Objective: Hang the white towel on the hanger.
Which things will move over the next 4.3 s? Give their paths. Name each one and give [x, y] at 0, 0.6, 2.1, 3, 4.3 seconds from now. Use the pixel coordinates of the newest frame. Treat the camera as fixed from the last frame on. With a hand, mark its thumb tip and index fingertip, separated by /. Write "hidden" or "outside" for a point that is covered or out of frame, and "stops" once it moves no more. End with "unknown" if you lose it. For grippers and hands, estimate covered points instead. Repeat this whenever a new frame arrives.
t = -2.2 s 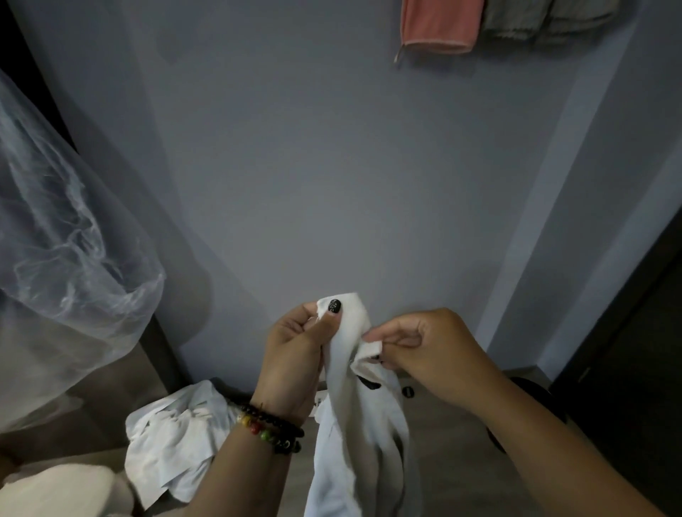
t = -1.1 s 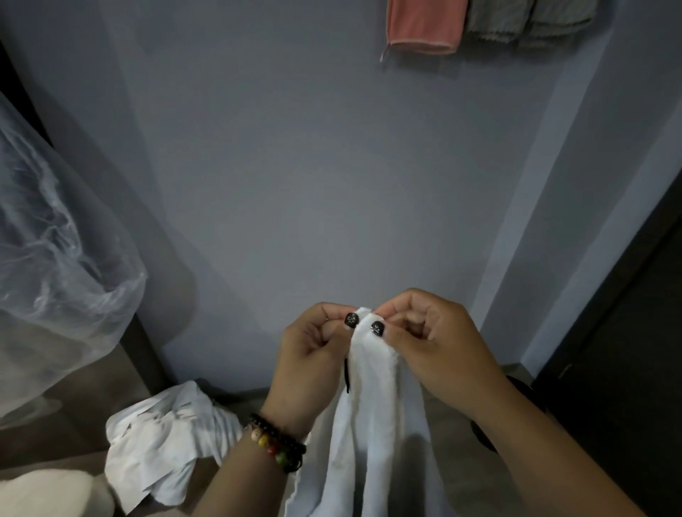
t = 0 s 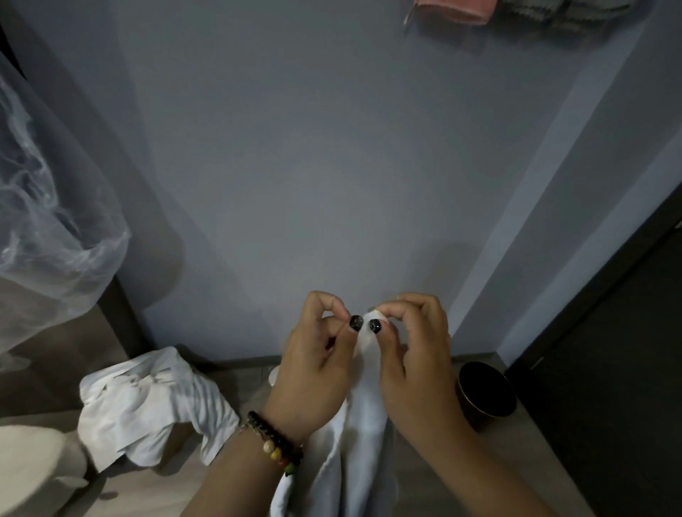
white towel: [357, 437] [375, 392] [418, 346] [336, 385] [378, 396]
left hand: [347, 322]/[346, 322] [353, 329]/[356, 321] [327, 305]/[326, 334] [319, 285]/[293, 316] [386, 331]/[341, 331]
right hand: [382, 320]/[373, 314] [399, 269]/[388, 266] [499, 177]/[494, 198] [369, 299]/[401, 295] [410, 335]/[406, 255]

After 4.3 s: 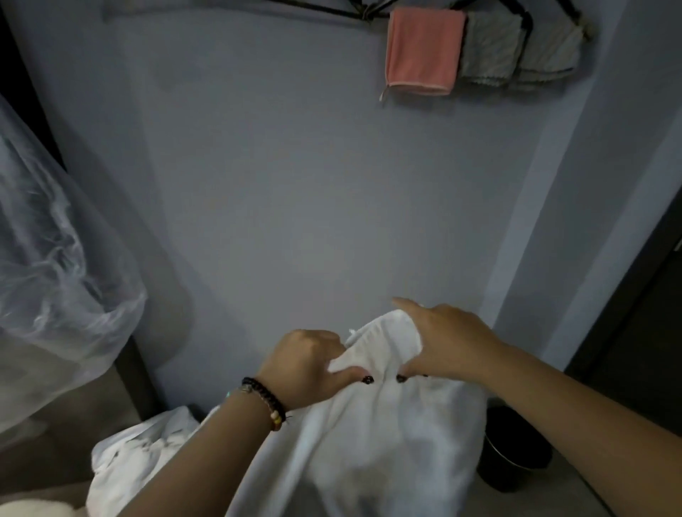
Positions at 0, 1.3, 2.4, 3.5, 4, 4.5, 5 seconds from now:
white towel: [368, 437] [368, 427] [372, 422] [403, 388] [400, 392] [407, 403] [431, 411]
left hand: [369, 371]/[330, 373] [324, 449]/[309, 443] [285, 380]/[259, 399] [304, 372]/[291, 377] [290, 382]/[301, 382] [335, 382]/[354, 382] [366, 393]/[380, 395]
right hand: [396, 374]/[388, 298] [402, 346]/[408, 348] [438, 336]/[448, 349] [436, 283]/[454, 297] [440, 289]/[450, 297] [440, 299]/[441, 296] [476, 307]/[477, 312]

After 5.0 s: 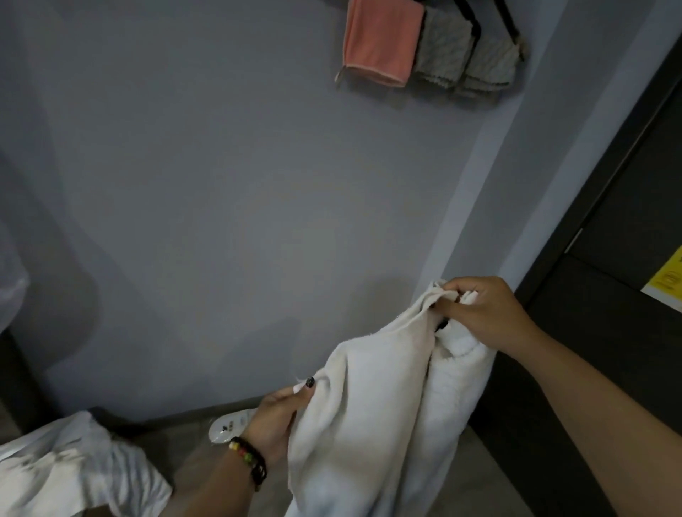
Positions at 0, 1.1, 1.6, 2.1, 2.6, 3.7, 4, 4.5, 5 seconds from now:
white towel: [384, 405] [280, 454] [298, 370] [308, 265] [300, 274] [242, 287] [255, 300] [308, 305] [305, 315]
left hand: [315, 390]/[329, 390] [181, 367]/[179, 390] [169, 262]/[168, 269] [276, 99]/[274, 110] [285, 84]/[287, 96] [221, 50]/[229, 75] [175, 92]/[180, 106] [186, 42]/[190, 53] [120, 106]/[133, 127]
right hand: [431, 302]/[432, 307] [357, 393]/[381, 382] [410, 304]/[421, 309] [377, 229]/[392, 220] [398, 328]/[419, 312] [289, 253]/[304, 275] [323, 227]/[347, 246] [365, 296]/[369, 284] [398, 247]/[420, 268]

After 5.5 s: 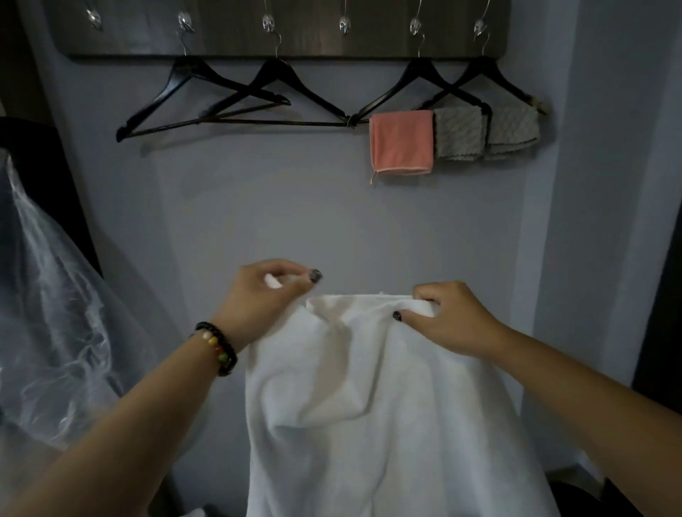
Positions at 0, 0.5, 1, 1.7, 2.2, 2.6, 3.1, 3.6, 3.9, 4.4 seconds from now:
white towel: [384, 410] [396, 443] [384, 438] [344, 415] [358, 433] [352, 453] [397, 462] [399, 514] outside outside
left hand: [313, 277]/[311, 275] [385, 354]/[372, 356] [325, 299]/[310, 309] [270, 315]/[261, 325] [253, 398]/[239, 413] [349, 355]/[343, 345] [381, 337]/[374, 373] [377, 419]/[382, 425] [377, 416]/[374, 394] [372, 412]/[382, 433]
right hand: [398, 310]/[432, 317] [389, 330]/[423, 336] [441, 398]/[470, 395] [453, 338]/[465, 346] [389, 298]/[392, 299] [365, 311]/[368, 312] [412, 335]/[412, 320] [404, 398]/[403, 396] [392, 408]/[405, 405] [413, 406]/[419, 433]

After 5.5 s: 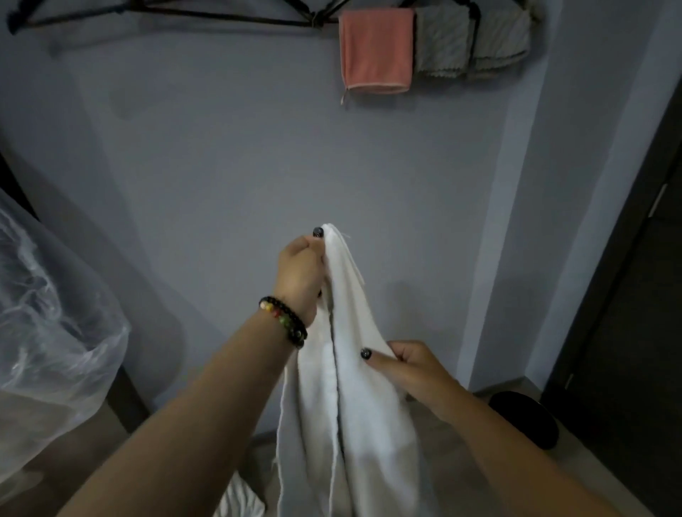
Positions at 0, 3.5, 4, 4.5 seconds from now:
white towel: [346, 400] [330, 181] [359, 310] [354, 347]
right hand: [355, 353]/[369, 369] [334, 54]/[337, 49] [361, 222]/[364, 211] [345, 238]/[329, 225]

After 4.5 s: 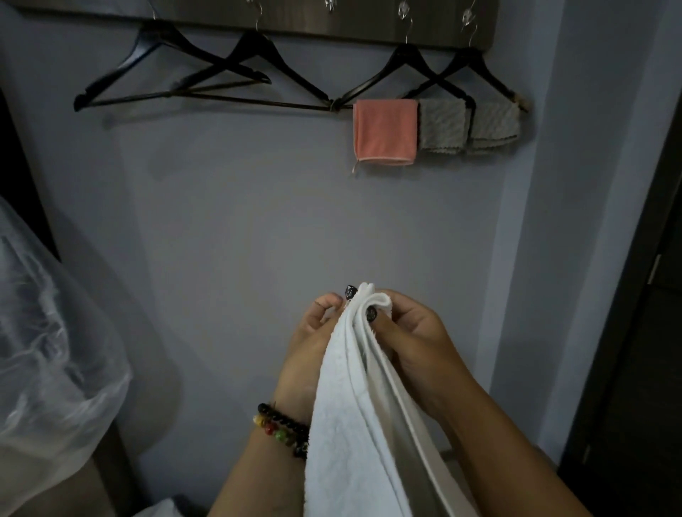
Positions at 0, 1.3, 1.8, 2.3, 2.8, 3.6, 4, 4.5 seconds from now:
white towel: [368, 421] [406, 421] [447, 435] [417, 448] [391, 435] [404, 441] [381, 445] [364, 409]
left hand: [341, 304]/[348, 307] [351, 454]/[330, 391] outside/[415, 500] [360, 421]/[337, 424] [336, 388]/[309, 411] [335, 373]/[318, 398] [335, 392]/[330, 343] [299, 304]/[282, 287]
right hand: [362, 314]/[347, 300] [432, 268]/[436, 276] [473, 287]/[471, 293] [485, 320]/[486, 330] [467, 312]/[467, 322] [485, 315]/[490, 325] [470, 315]/[475, 328] [460, 271]/[467, 280]

